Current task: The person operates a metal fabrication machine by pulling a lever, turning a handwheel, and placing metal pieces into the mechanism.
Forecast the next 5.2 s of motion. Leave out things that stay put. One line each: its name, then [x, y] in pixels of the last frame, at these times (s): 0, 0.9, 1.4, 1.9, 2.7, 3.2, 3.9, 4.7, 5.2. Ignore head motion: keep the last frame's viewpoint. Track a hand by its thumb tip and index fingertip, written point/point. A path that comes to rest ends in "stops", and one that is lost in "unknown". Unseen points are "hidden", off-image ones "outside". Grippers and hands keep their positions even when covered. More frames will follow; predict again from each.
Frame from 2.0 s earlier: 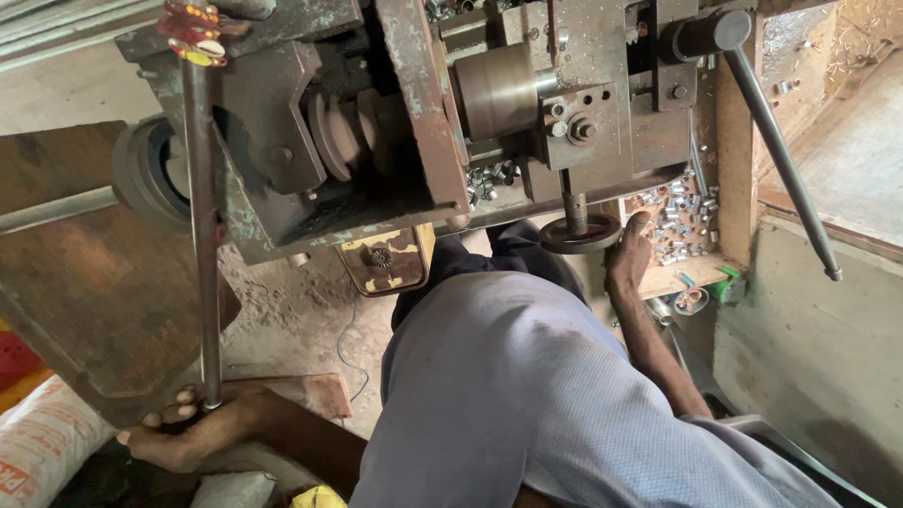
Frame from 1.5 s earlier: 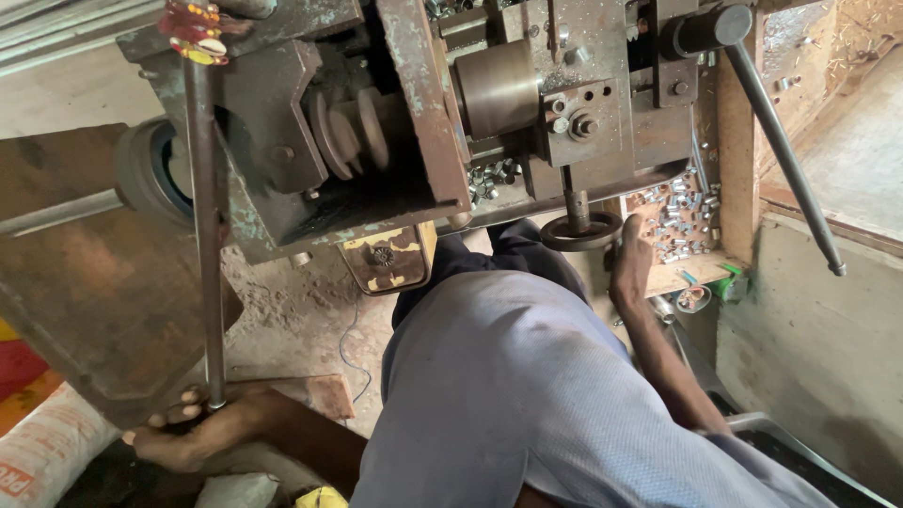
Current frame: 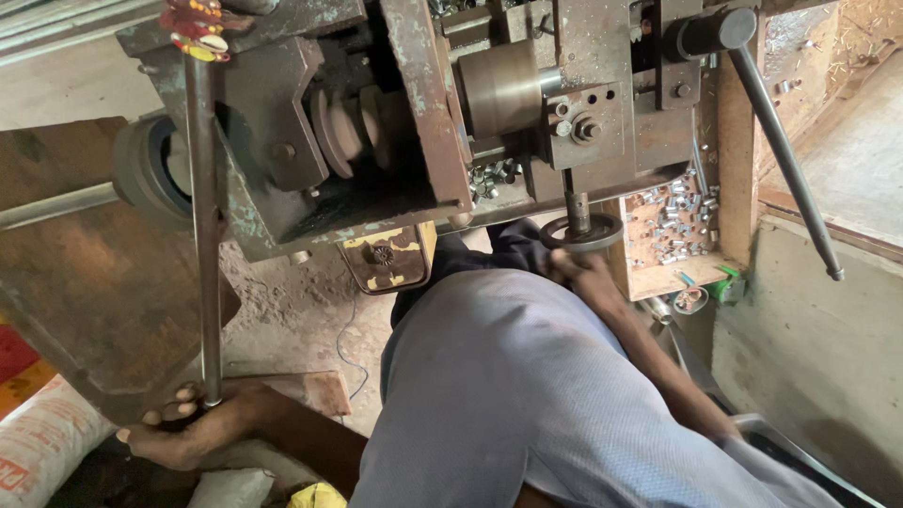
left hand: [156, 427]/[165, 402] [170, 424]/[160, 412] [169, 400]/[151, 405] [195, 401]/[149, 433] [134, 452]/[160, 411] [141, 447]/[165, 405] [139, 462]/[170, 415] [135, 455]/[172, 419] [135, 450]/[165, 412]
right hand: [551, 257]/[548, 252] [644, 207]/[606, 239] [612, 242]/[603, 234] [567, 241]/[562, 235] [640, 220]/[601, 228] [649, 219]/[619, 251] [609, 251]/[597, 255] [599, 240]/[588, 219] [649, 220]/[603, 232]

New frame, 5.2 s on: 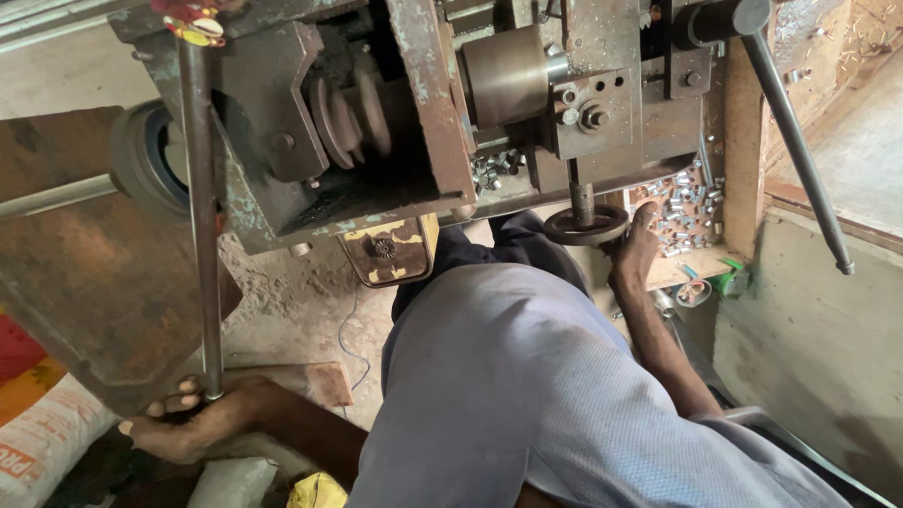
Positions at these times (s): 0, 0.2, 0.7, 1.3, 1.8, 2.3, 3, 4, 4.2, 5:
left hand: [134, 443]/[164, 404] [141, 430]/[161, 398] [154, 437]/[171, 400] [196, 390]/[147, 422] [147, 433]/[167, 399] [153, 420]/[159, 400] [179, 416]/[149, 418] [183, 387]/[148, 407] [177, 394]/[136, 423] [148, 415]/[146, 405]
right hand: [655, 209]/[608, 221] [657, 205]/[612, 233] [626, 220]/[603, 237] [553, 250]/[545, 250] [588, 254]/[580, 251] [639, 211]/[599, 228] [642, 213]/[600, 238] [569, 249]/[557, 247] [604, 242]/[590, 241] [652, 206]/[614, 237]

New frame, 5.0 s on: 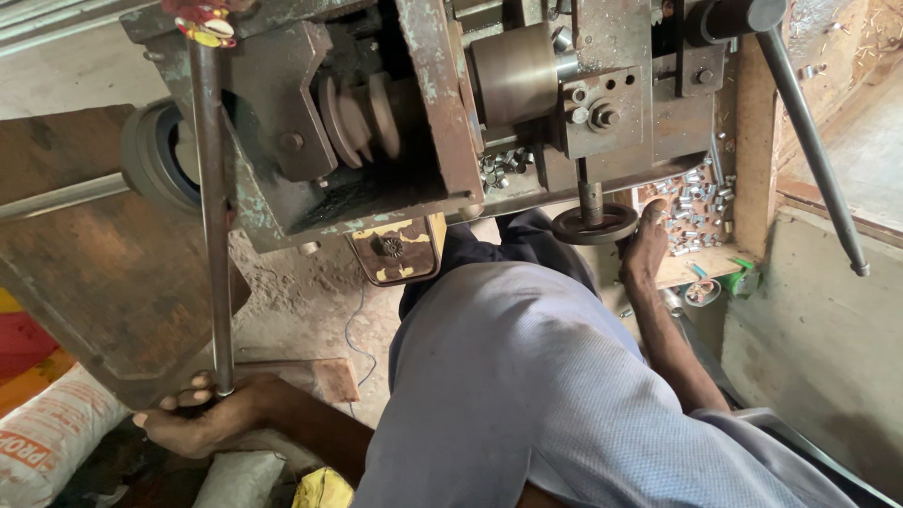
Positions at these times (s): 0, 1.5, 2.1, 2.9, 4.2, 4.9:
left hand: [157, 407]/[156, 397] [178, 382]/[174, 390] [187, 385]/[166, 400] [193, 380]/[190, 394] [169, 382]/[168, 389] [172, 397]/[177, 397]
right hand: [663, 204]/[623, 235] [574, 256]/[567, 253] [653, 214]/[615, 215] [583, 233]/[576, 236] [560, 245]/[557, 249] [668, 206]/[620, 227]

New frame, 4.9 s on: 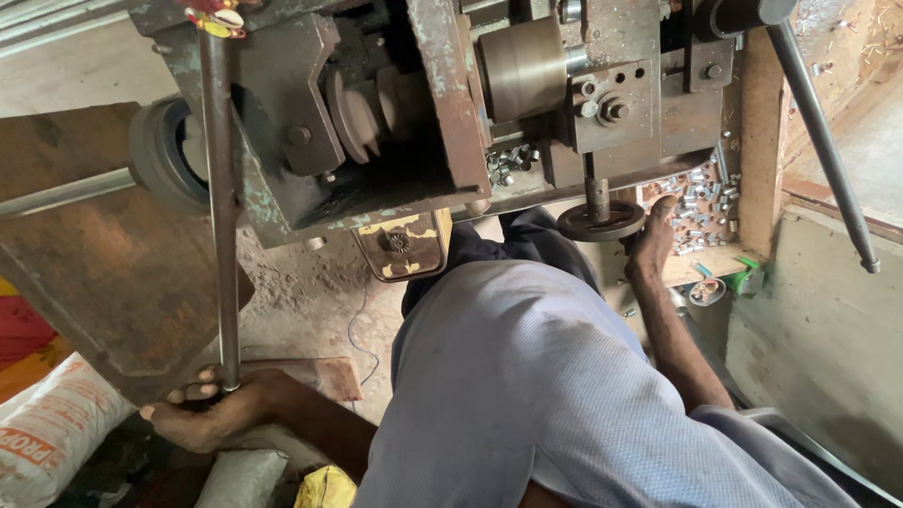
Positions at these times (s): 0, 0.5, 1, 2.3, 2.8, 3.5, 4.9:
left hand: [176, 389]/[181, 390] [202, 368]/[159, 384] [222, 371]/[182, 403] [199, 374]/[142, 410] [190, 377]/[163, 387] [226, 374]/[184, 412] [205, 371]/[148, 401]
right hand: [675, 204]/[626, 224] [579, 226]/[572, 232] [592, 220]/[585, 225] [682, 204]/[643, 239] [625, 219]/[604, 238] [601, 231]/[590, 218] [571, 235]/[552, 225]

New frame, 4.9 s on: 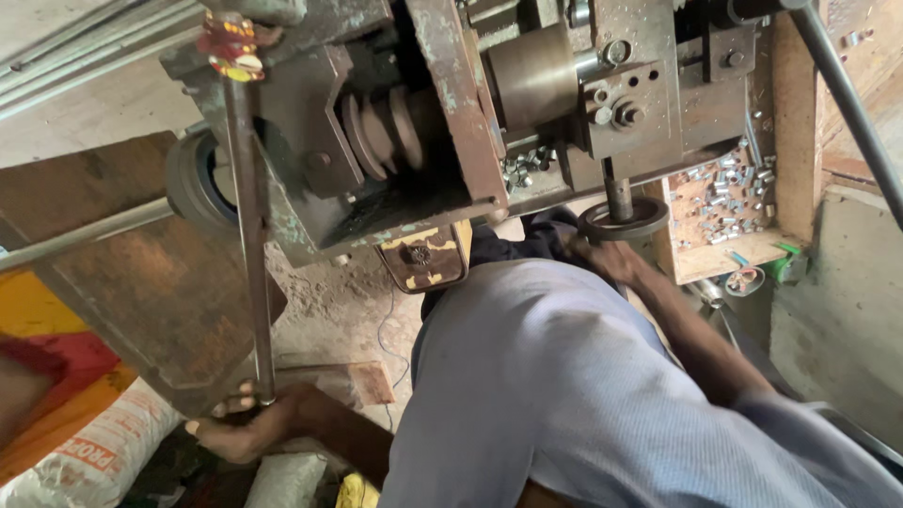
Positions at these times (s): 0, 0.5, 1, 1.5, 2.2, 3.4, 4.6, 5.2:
left hand: [238, 386]/[188, 415] [199, 420]/[219, 406] [225, 395]/[217, 409] [218, 398]/[221, 406] [245, 388]/[202, 423] [229, 384]/[226, 402] [244, 384]/[202, 425] [234, 385]/[210, 400]
right hand: [589, 240]/[569, 231] [585, 258]/[583, 259] [691, 209]/[656, 247] [699, 198]/[653, 235] [582, 253]/[582, 264] [692, 206]/[643, 223] [576, 246]/[582, 237] [637, 230]/[631, 222]

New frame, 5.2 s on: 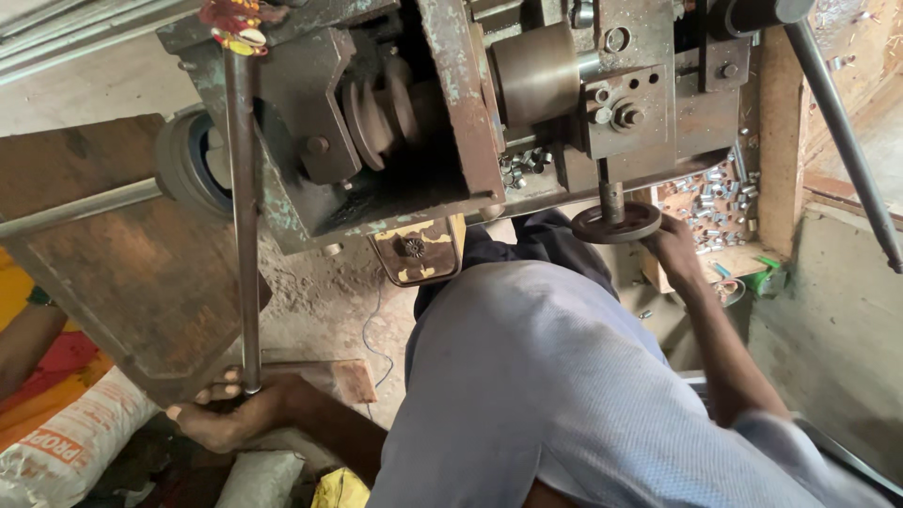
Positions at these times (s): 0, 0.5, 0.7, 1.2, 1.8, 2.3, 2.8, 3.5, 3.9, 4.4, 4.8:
long steel lever: [246, 220] [244, 217] [245, 215] [247, 217] [245, 211] [238, 205] [260, 207] [246, 216] stops
left hand: [223, 374]/[196, 390] [218, 375]/[197, 390] [220, 372]/[206, 388] [226, 372]/[171, 401] [229, 373]/[186, 407] [211, 364]/[163, 397] [250, 371]/[213, 402] [215, 369]/[201, 388] [220, 365]/[199, 387] [220, 374]/[163, 411] [225, 371]/[168, 407]
right hand: [630, 232]/[624, 224] [687, 207]/[635, 217] [687, 205]/[645, 236] [649, 220]/[614, 244] [571, 243]/[572, 237] [574, 247]/[568, 233] [582, 230]/[564, 219] [584, 257]/[585, 242] [691, 207]/[654, 243] [689, 203]/[643, 231] [609, 225]/[597, 223]

